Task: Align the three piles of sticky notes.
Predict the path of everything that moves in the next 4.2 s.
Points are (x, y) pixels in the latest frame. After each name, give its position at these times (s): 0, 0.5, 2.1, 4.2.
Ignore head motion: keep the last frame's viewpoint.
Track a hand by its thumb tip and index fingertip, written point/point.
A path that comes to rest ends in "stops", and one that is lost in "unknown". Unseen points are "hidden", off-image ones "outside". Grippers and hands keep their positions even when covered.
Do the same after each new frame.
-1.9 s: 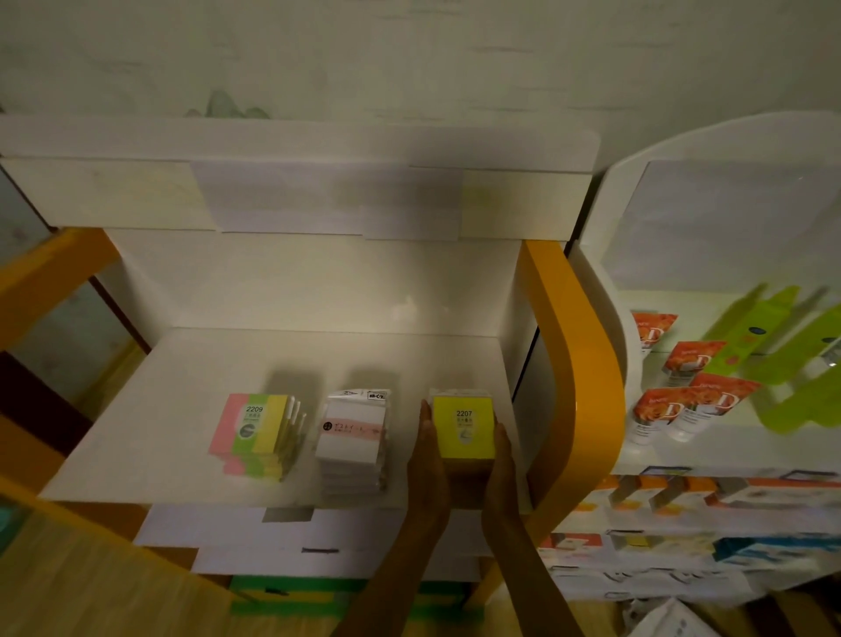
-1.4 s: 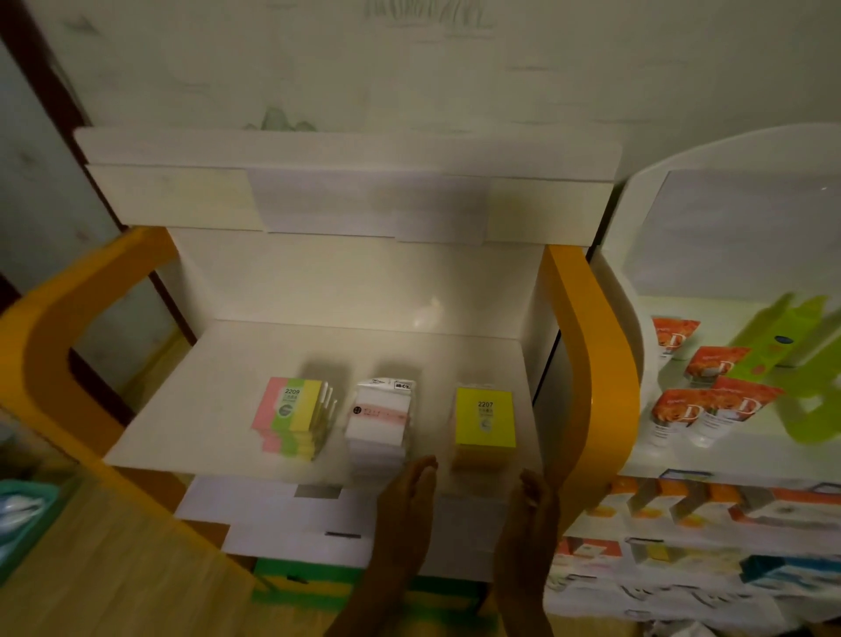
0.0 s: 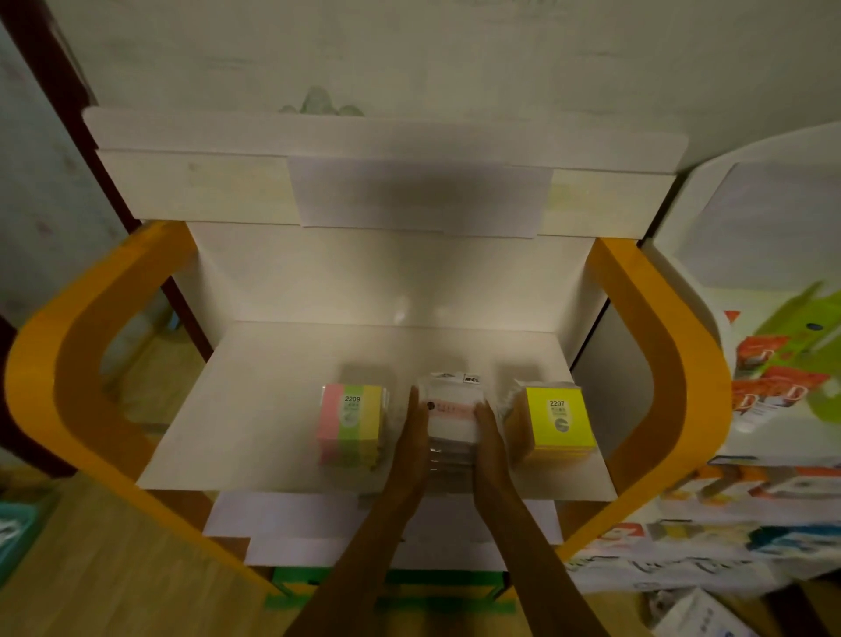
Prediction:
left hand: (428, 403)/(430, 400) (423, 409)/(417, 398) (433, 386)/(419, 398) (418, 396)/(431, 397)

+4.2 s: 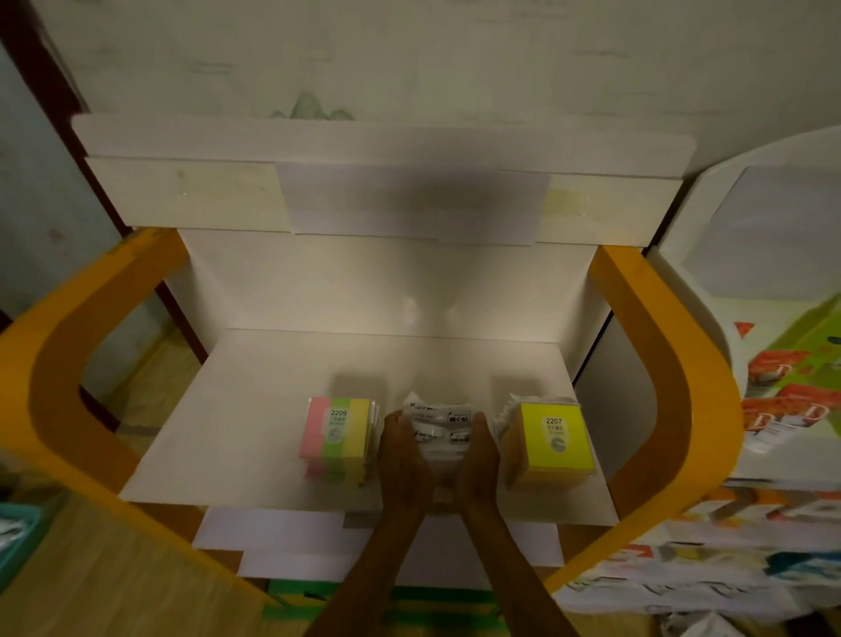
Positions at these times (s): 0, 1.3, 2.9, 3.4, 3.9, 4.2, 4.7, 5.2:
left hand: (405, 411)/(420, 412) (420, 422)/(411, 401) unknown
right hand: (474, 417)/(450, 419) (466, 429)/(476, 412) unknown

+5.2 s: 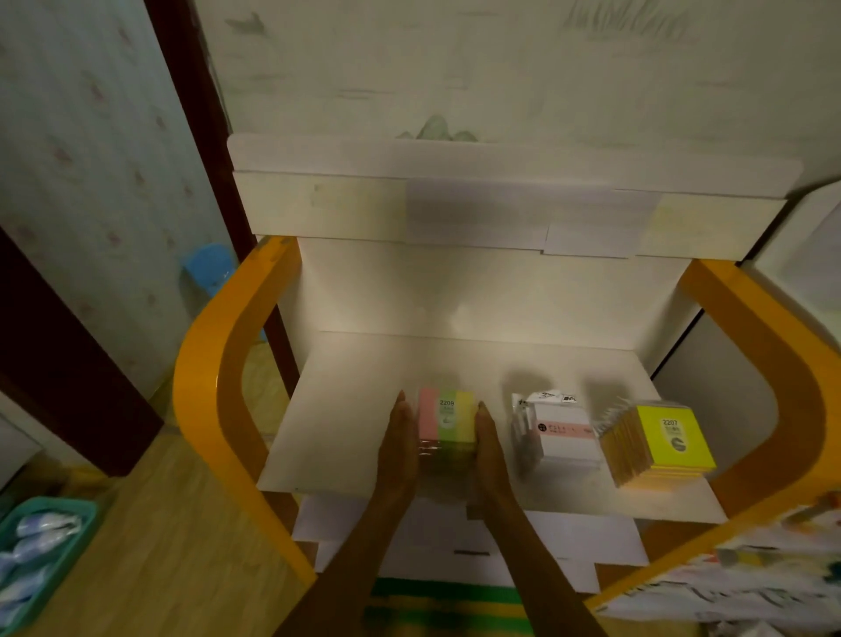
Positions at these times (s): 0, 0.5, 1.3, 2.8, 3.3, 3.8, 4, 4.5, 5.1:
pink, green and yellow sticky note stack: (447, 426) (445, 427) (447, 431) hidden hidden (455, 441) (452, 434) stops
left hand: (405, 406)/(405, 392) (406, 394)/(418, 392) (440, 392)/(409, 426) unknown
right hand: (477, 412)/(453, 410) (473, 408)/(448, 412) (460, 398)/(444, 418) unknown

